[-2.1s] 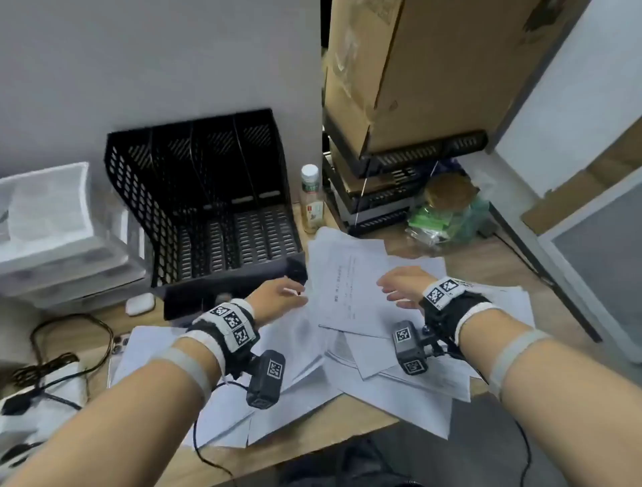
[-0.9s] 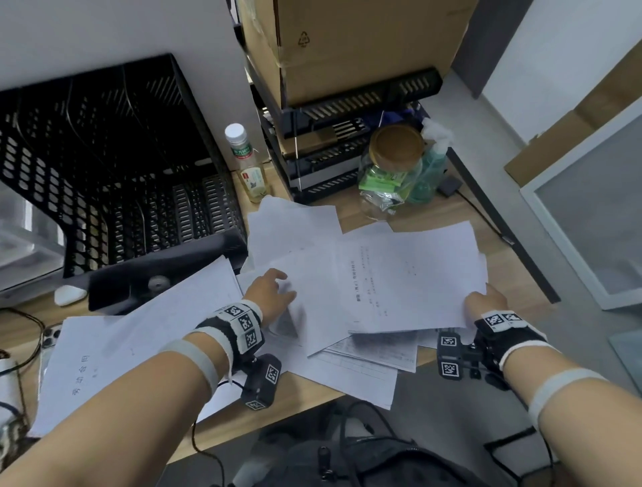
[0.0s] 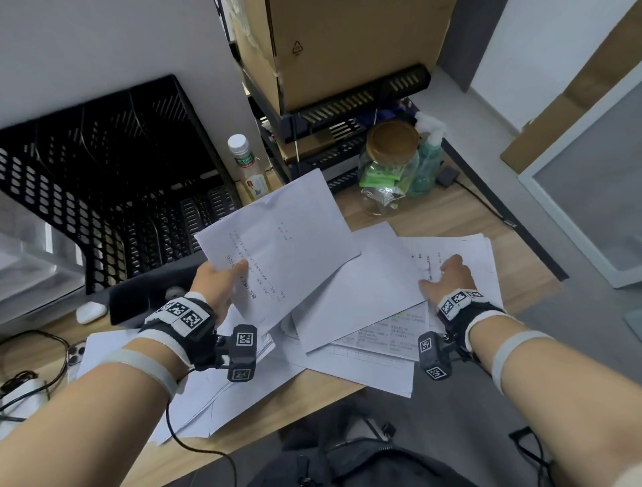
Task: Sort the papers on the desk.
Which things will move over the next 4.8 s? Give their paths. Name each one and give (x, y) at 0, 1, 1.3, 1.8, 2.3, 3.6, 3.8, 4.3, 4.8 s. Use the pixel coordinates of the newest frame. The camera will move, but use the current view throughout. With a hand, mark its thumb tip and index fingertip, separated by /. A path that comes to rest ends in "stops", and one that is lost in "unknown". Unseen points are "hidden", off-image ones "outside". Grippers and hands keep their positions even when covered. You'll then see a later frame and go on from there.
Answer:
white document sheets with sparse print: (278, 246) (285, 234) (275, 228) (274, 236) (309, 228) (362, 263) (391, 258) (343, 271) (313, 271)
sheets with dense three-column print: (361, 286) (400, 253) (361, 255) (369, 285) (388, 292) stops
left hand: (244, 264)/(243, 256) (256, 253)/(256, 245) (260, 247)/(258, 245) (249, 257)/(250, 248) (243, 309)/(235, 282) (194, 346)/(210, 315) (263, 344)/(253, 308) (208, 409)/(194, 368) (8, 367)/(35, 391)
right hand: (424, 283)/(440, 272) (479, 229)/(468, 222) (370, 293)/(365, 284) (347, 350)/(348, 339) (335, 260)/(336, 264) (376, 295)/(382, 312) (403, 293)/(409, 296) (364, 300)/(361, 306) (334, 291)/(340, 299)

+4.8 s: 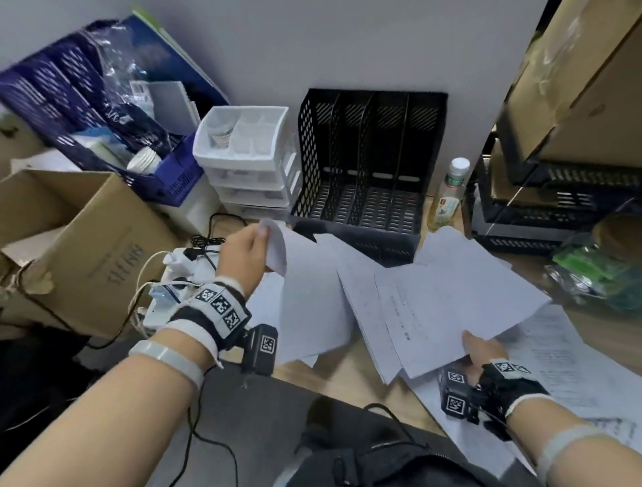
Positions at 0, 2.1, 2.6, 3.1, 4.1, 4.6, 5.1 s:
white document sheets with sparse print: (456, 304) (511, 314) (492, 301) (470, 262) (358, 258) (383, 237) (285, 281)
white cover page with large title: hidden hidden (254, 240) (332, 246) hidden hidden hidden
right hand: (467, 334)/(466, 345) (502, 351)/(507, 361) (485, 333)/(485, 345) (453, 303)/(453, 308) (422, 310)/(446, 312) (425, 244)/(421, 238) (392, 337)/(405, 331)

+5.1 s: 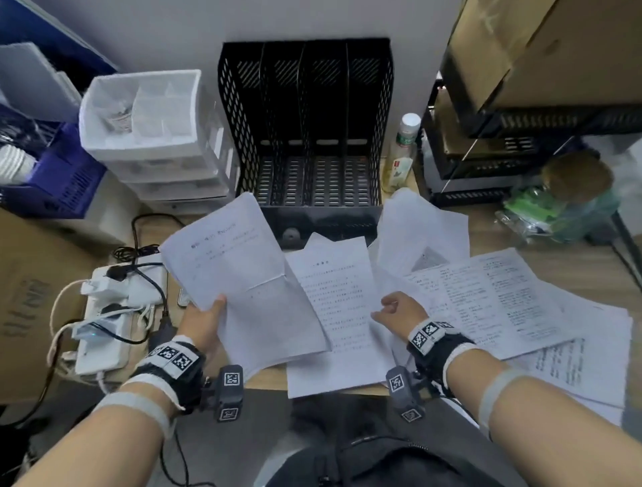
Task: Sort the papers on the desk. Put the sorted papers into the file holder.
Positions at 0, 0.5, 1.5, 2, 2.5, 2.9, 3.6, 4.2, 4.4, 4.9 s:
white document sheets with sparse print: (246, 283) (266, 318) (287, 324) (295, 327) (284, 233) (290, 257) (278, 181) (232, 71) (235, 69) (242, 76)
left hand: (227, 292)/(216, 293) (236, 325)/(239, 320) (262, 315)/(257, 318) (267, 327)/(271, 317) (251, 249)/(252, 242) (268, 256)/(268, 257) (244, 190)/(255, 205) (254, 209)/(222, 140) (251, 198)/(231, 141) (263, 187)/(232, 135)
right hand: (371, 316)/(382, 305) (339, 309)/(330, 304) (438, 273)/(439, 267) (338, 314)/(337, 310) (328, 227)/(325, 216) (333, 262)/(328, 248) (280, 177)/(310, 132) (250, 84)/(236, 75) (241, 77)/(229, 67) (244, 79)/(239, 74)

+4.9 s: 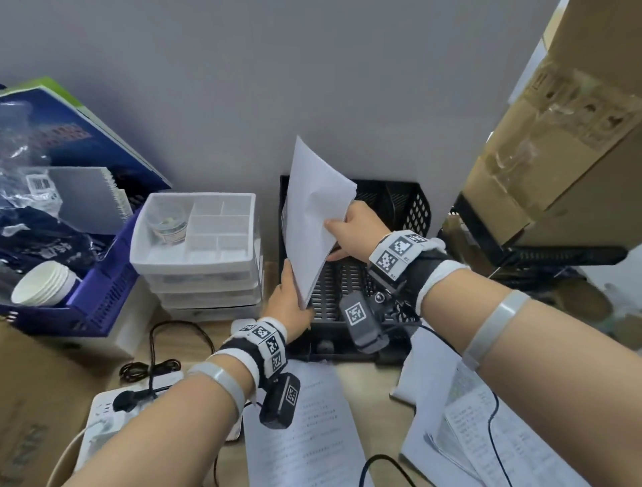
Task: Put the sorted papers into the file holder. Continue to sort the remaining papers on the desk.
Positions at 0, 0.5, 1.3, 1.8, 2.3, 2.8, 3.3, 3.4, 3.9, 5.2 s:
white document sheets with sparse print: (313, 213) (296, 227) (294, 255) (304, 275) stops
sheets with dense three-column print: (502, 442) (502, 442) (502, 442) (502, 442) (502, 442) (594, 446) (609, 451) (612, 453) (597, 450) (576, 457)
printed page with paragraphs: (306, 430) (306, 430) (306, 430) (303, 465) (327, 456) (375, 438) (359, 434) (354, 408) stops
left hand: (318, 308)/(288, 255) (298, 289)/(285, 253) (275, 301)/(271, 303) (256, 437)/(220, 425) (296, 455)/(292, 435) (338, 423)/(348, 411) (340, 407)/(324, 392) (390, 411)/(388, 403) (442, 431)/(441, 428) (427, 421)/(416, 396)
right hand: (330, 224)/(319, 216) (296, 245)/(298, 239) (296, 296)/(295, 283) (364, 423)/(366, 421) (381, 432)/(378, 433) (485, 448)/(495, 413) outside/(500, 423) (496, 480)/(508, 430) (542, 474)/outside outside

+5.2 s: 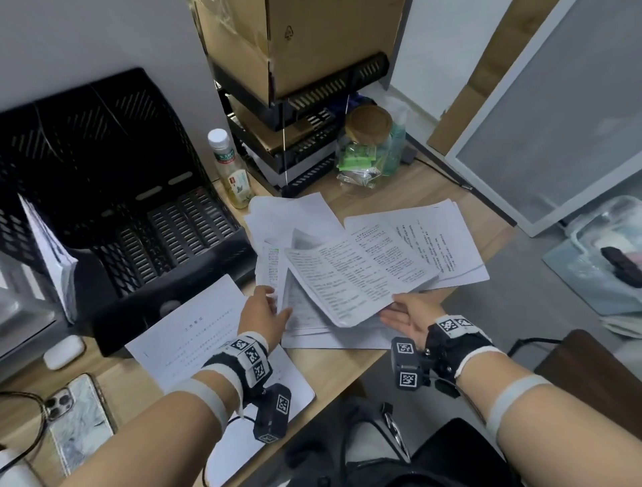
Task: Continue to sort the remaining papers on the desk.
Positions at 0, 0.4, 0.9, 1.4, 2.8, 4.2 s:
sheets with dense three-column print: (361, 273) (351, 292) (344, 298) (357, 289) (399, 287) (269, 268)
left hand: (290, 308)/(274, 294) (287, 293)/(293, 310) (282, 304)/(291, 308) (289, 294)/(307, 286) (272, 290)/(264, 273) (219, 294)/(219, 286)
right hand: (391, 299)/(390, 293) (371, 321)/(365, 327) (404, 306)/(407, 307) (410, 295)/(412, 285) (448, 292)/(447, 291) (361, 250)/(363, 237)

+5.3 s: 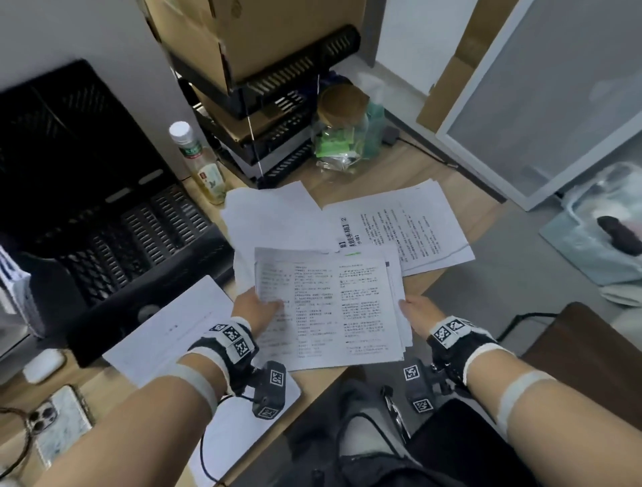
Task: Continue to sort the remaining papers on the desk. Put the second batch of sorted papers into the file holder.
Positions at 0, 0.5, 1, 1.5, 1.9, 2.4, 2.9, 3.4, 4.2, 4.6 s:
sheets with dense three-column print: (329, 309) (334, 300) (338, 227) (214, 173) (199, 207) (184, 231) (67, 169) outside outside outside
left hand: (278, 301)/(276, 296) (290, 302)/(286, 294) (293, 281)/(287, 292) (208, 218)/(208, 201) (184, 251)/(184, 229) (126, 230)/(140, 207) (169, 267)/(43, 194) (136, 296)/(1, 251) (92, 293)/outside (68, 296)/outside
right hand: (400, 303)/(390, 312) (388, 301)/(378, 282) (416, 227)/(405, 210) (302, 230)/(297, 205) (249, 180)/(230, 153) (196, 179)/(216, 127) (72, 161)/(28, 142) outside outside outside

